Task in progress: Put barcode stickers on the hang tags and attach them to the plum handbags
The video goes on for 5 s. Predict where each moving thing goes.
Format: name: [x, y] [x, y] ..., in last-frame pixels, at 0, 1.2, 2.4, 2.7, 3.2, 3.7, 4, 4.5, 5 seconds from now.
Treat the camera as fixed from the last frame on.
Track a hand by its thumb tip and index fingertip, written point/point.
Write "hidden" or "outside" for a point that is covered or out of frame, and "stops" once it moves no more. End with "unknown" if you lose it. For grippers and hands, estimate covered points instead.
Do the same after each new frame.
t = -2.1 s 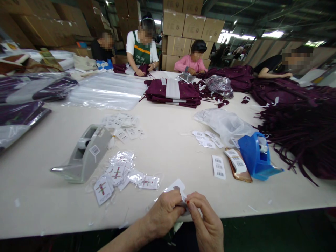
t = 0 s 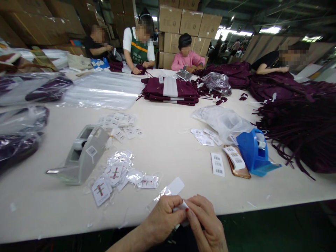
curled strip of barcode stickers: [182, 207] [175, 163] stops
barcode sticker: hidden [216, 231] [188, 187] [177, 187] [175, 188] stops
left hand: [189, 213]/[184, 219] [187, 181]/[186, 179] [167, 199]/[175, 194] [167, 202]/[172, 200] [166, 202]/[171, 203] [165, 204]/[173, 198] stops
right hand: [191, 214]/[183, 203] [232, 249]/[222, 196] [191, 184]/[193, 189] [179, 184]/[184, 187] [177, 186]/[181, 186] [178, 186]/[180, 186] [178, 186]/[180, 186] [180, 184]/[181, 184] [175, 197]/[172, 184]

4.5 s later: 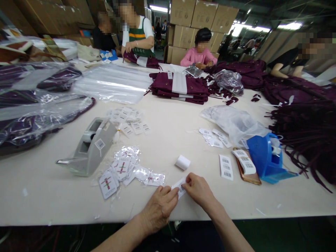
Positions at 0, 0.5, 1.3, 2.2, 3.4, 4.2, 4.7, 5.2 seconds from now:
curled strip of barcode stickers: [183, 162] [183, 162] [183, 162] [183, 162] [183, 162] [178, 180] [193, 177] [194, 174]
white hang tag: [179, 188] [178, 189] [178, 189] [166, 201] hidden hidden hidden hidden
barcode sticker: [181, 188] [180, 188] [180, 188] [164, 202] hidden hidden hidden hidden
left hand: [169, 204]/[178, 197] [171, 203]/[179, 198] [171, 205]/[171, 193] [162, 206]/[161, 200] [154, 180]/[154, 181] [173, 181]/[174, 179] [164, 160]/[165, 154] [155, 145]/[153, 143]
right hand: [186, 184]/[187, 184] [181, 197]/[178, 183] [190, 192]/[187, 183] [173, 201]/[175, 200] [200, 162]/[200, 161] [182, 186]/[178, 176] [196, 183]/[199, 175] [202, 185]/[203, 179]

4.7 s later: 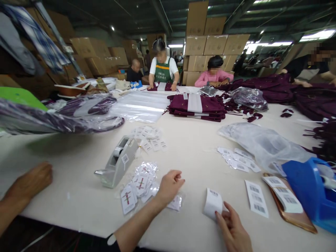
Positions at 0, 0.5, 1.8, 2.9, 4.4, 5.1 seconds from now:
white hang tag: [174, 202] [174, 202] [195, 198] [208, 228] [206, 225] [206, 226]
left hand: [181, 179]/[182, 173] [172, 163]/[170, 160] [167, 193]/[164, 191] [203, 233]/[196, 236] [189, 220]/[183, 229] [199, 231]/[193, 231]
right hand: [218, 213]/[221, 204] [226, 216]/[227, 210] [199, 200]/[201, 195] [230, 224]/[222, 218] [219, 219]/[216, 223] [221, 215]/[219, 219]

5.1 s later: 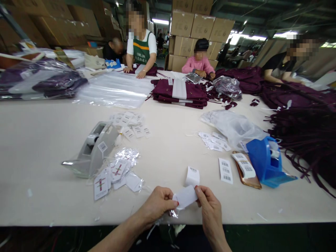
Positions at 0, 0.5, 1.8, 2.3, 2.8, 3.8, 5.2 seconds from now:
curled strip of barcode stickers: [193, 176] [200, 178] [187, 221] [186, 224] [187, 205] [189, 171] [189, 171]
white hang tag: [185, 197] [179, 186] [178, 184] [178, 184] [178, 184] [178, 184] [175, 185]
barcode sticker: hidden hidden hidden hidden [239, 210] [229, 218] [179, 183]
left hand: [179, 202]/[174, 204] [167, 191]/[170, 191] [191, 211]/[195, 214] [188, 217]/[192, 219] [189, 203]/[191, 203] [198, 202]/[195, 203] [166, 198]/[171, 196]
right hand: [198, 187]/[196, 191] [205, 178]/[209, 173] [192, 208]/[188, 201] [195, 205]/[188, 207] [240, 208]/[211, 193] [234, 217]/[206, 187] [182, 182]/[184, 187]

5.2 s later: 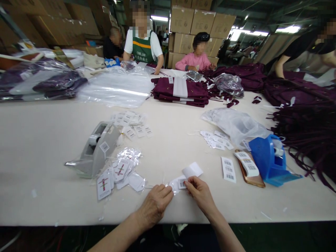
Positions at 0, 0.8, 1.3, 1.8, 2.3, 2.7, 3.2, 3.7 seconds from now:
left hand: [169, 197]/[174, 196] [168, 197]/[175, 194] [170, 199]/[178, 188] [168, 199]/[179, 187] [167, 200]/[179, 187] [169, 199]/[178, 191] [166, 194]/[174, 186] [166, 193]/[167, 182]
right hand: [185, 181]/[187, 187] [182, 182]/[185, 185] [182, 182]/[184, 186] [183, 182]/[183, 184] [183, 181]/[186, 181] [179, 192]/[177, 180] [189, 191]/[186, 180] [182, 192]/[179, 182]

